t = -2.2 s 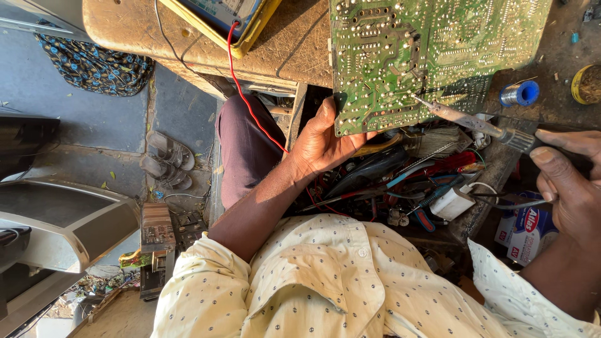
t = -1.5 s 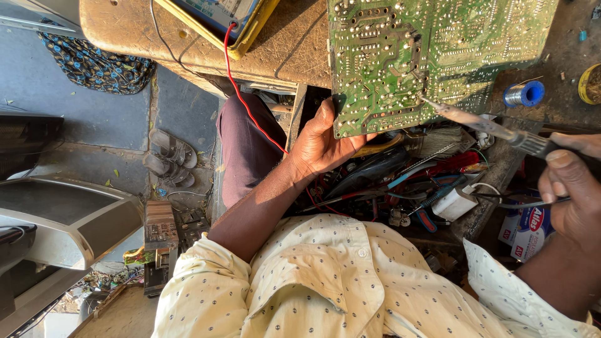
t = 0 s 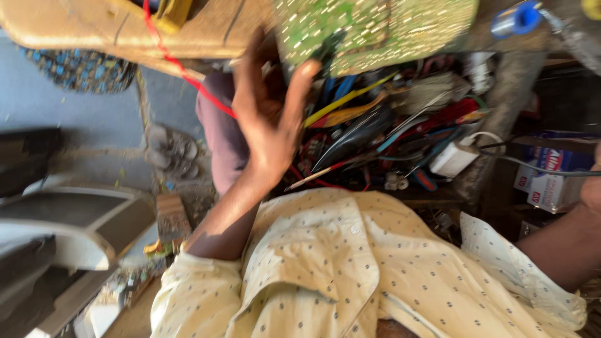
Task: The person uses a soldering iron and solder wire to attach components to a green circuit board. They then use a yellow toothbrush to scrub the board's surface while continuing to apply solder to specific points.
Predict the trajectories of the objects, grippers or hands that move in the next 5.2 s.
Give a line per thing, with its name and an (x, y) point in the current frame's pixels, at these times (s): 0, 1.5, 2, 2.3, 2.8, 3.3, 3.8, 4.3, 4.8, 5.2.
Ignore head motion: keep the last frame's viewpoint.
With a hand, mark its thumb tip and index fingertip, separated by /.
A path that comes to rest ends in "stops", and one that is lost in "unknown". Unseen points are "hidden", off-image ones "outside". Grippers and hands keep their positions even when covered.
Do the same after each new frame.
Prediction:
soldering iron: hidden outside outside outside (534, 10) (516, 6) (509, 7) (515, 5) outside outside
yellow toothbrush: (346, 99) (346, 99) (324, 105) (307, 112) (290, 63) (295, 59) (302, 51) (304, 47) (312, 43) (315, 32)
green circuit board: (376, 14) outside stops
left hand: (306, 75)/(268, 45) (323, 104)/(339, 72) (316, 114)/(319, 87) (311, 110)/(301, 90) (310, 50)/(287, 43) (308, 43)/(288, 33) (310, 41)/(289, 13) (310, 35)/(290, 1) (310, 28)/outside (314, 19)/outside

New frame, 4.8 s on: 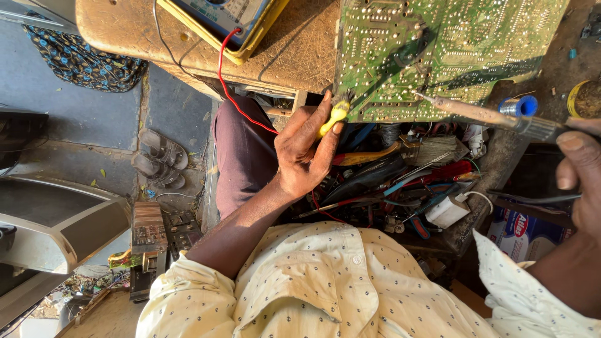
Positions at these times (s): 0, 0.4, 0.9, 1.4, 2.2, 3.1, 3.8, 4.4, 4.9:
soldering iron: (516, 123) (528, 102) (525, 104) (510, 121) (504, 128) (502, 131) (503, 140) (506, 149) (593, 123)
yellow toothbrush: (329, 124) (333, 115) (332, 116) (333, 120) (335, 119) (371, 110) (404, 114) (420, 117) (428, 116)
left hand: (337, 126)/(328, 93) (342, 119)/(331, 84) (339, 120)/(329, 85) (340, 124)/(330, 91) (342, 123)/(329, 90) (357, 151)/(362, 113) (394, 160)/(407, 116) (387, 168)/(415, 119) (398, 178)/(421, 125)
right hand: (571, 137)/(575, 127) (573, 107)/(579, 98) (561, 108)/(567, 102) (553, 138)/(562, 136) (541, 148)/(552, 146) (537, 146)/(544, 143) (539, 156)/(545, 152) (551, 174)/(553, 170) outside/(596, 207)

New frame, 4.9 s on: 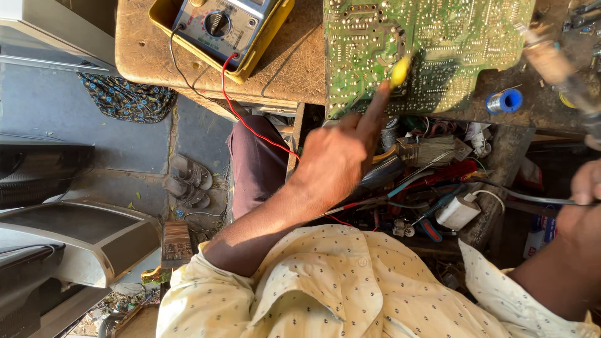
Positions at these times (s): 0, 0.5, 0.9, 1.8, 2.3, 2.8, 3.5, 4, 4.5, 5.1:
soldering iron: (573, 89) (502, 116) (491, 113) (490, 112) (498, 102) (506, 88) (509, 88) (499, 95) (497, 107) (548, 103)
yellow toothbrush: (392, 84) (312, 93) (309, 93) (307, 90) (307, 89) (305, 88) (309, 87) (320, 94) (390, 94) (417, 137)
left hand: (371, 143)/(383, 90) (335, 123)/(310, 82) (331, 115)/(306, 75) (330, 116)/(306, 77) (328, 115)/(303, 75) (327, 114)/(303, 74) (330, 113)/(307, 75) (330, 121)/(311, 84) (381, 136)/(384, 93) (390, 183)/(415, 140)
right hand: (596, 167)/(589, 171) (560, 128)/(554, 130) (547, 121)/(544, 125) (543, 120)/(538, 124) (543, 115)/(551, 103) (548, 94)/(560, 81) (551, 95)/(557, 77) (541, 104)/(544, 86) (538, 117)/(542, 102) (583, 153)/(579, 150)

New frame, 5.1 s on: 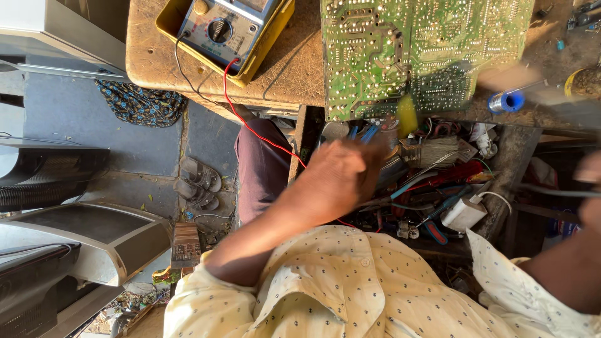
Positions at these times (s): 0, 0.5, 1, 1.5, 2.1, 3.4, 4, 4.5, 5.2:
soldering iron: (543, 92) (545, 108) (494, 105) (493, 103) (507, 95) (501, 92) (499, 95) (495, 103) (496, 110)
yellow toothbrush: (402, 127) (400, 158) (304, 88) (301, 82) (300, 81) (304, 81) (307, 85) (310, 92) (369, 107)
green circuit board: (423, 40) (423, 40) (423, 40) (421, 32) (420, 32) (419, 35) (419, 37) (421, 41) (428, 54)
left hand: (377, 175)/(399, 130) (381, 187)/(400, 164) (330, 121)/(303, 75) (326, 112)/(304, 71) (326, 111)/(300, 68) (330, 113)/(305, 70) (332, 115)/(310, 72) (335, 120)/(313, 78) (360, 142)/(354, 101)
right hand: (580, 143)/(576, 140) (591, 159)/(583, 159) (542, 118)/(550, 114) (541, 118)/(547, 116) (565, 109)/(566, 102) (553, 107)/(553, 84) (549, 108)/(546, 87) (548, 113)/(550, 98) (545, 124)/(549, 107)

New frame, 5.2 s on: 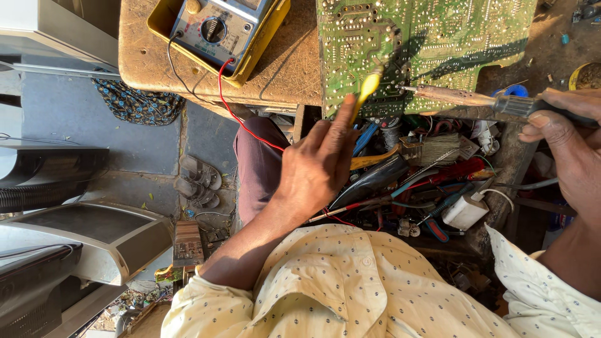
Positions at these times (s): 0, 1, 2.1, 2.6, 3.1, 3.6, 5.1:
soldering iron: (495, 102) (565, 94) (496, 107) (511, 87) (509, 89) (505, 98) (568, 114)
yellow toothbrush: (361, 101) (416, 174) (303, 91) (303, 87) (303, 89) (313, 99) (397, 161)
left hand: (352, 138)/(345, 95) (365, 181)/(369, 182) (328, 120)/(304, 78) (326, 115)/(303, 76) (327, 116)/(307, 78) (327, 128)/(303, 85) (381, 189)/(397, 166)
right hand: (545, 116)/(550, 98) outside/(600, 167) (542, 122)/(551, 113) (561, 95)/(563, 86) (559, 102)/(557, 85) (555, 109)/(555, 93) outside

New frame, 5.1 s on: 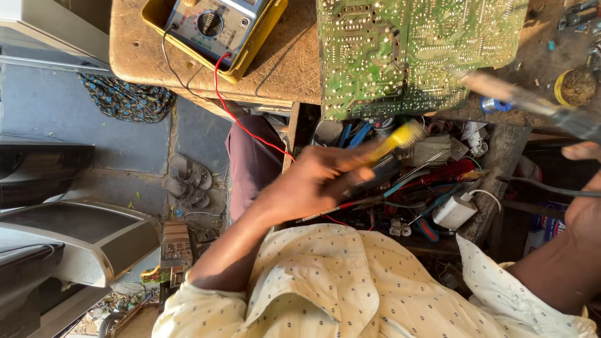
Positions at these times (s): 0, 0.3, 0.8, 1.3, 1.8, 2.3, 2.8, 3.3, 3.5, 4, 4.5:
soldering iron: (549, 111) (519, 102) (497, 96) (495, 95) (499, 93) (508, 84) (512, 81) (503, 79) (504, 82) (500, 86) (497, 93)
yellow toothbrush: (383, 150) (301, 96) (292, 88) (293, 78) (292, 68) (295, 67) (294, 66) (297, 74) (297, 75) (299, 83) (374, 93)
green circuit board: (418, 40) (418, 40) (418, 40) (412, 33) (411, 26) (409, 26) (407, 22) (409, 28) (409, 30) (416, 38) (416, 38)
left hand: (367, 178)/(383, 155) (302, 130)/(297, 94) (315, 122)/(289, 77) (319, 114)/(291, 71) (320, 107)/(290, 59) (321, 107)/(294, 61) (320, 107)/(292, 62) (321, 112)/(295, 70) (322, 114)/(296, 71) (317, 116)/(290, 72) (365, 135)/(361, 89)
right hand: outside/(584, 166) (578, 134)/(575, 131) (560, 117)/(562, 111) (554, 109)/(559, 100) (564, 117)/(549, 120) (573, 99)/(563, 104) (546, 82)/(547, 65) (567, 113)/(553, 88) (551, 117)/(537, 87) (570, 115)/(566, 83) (555, 103)/(563, 94)

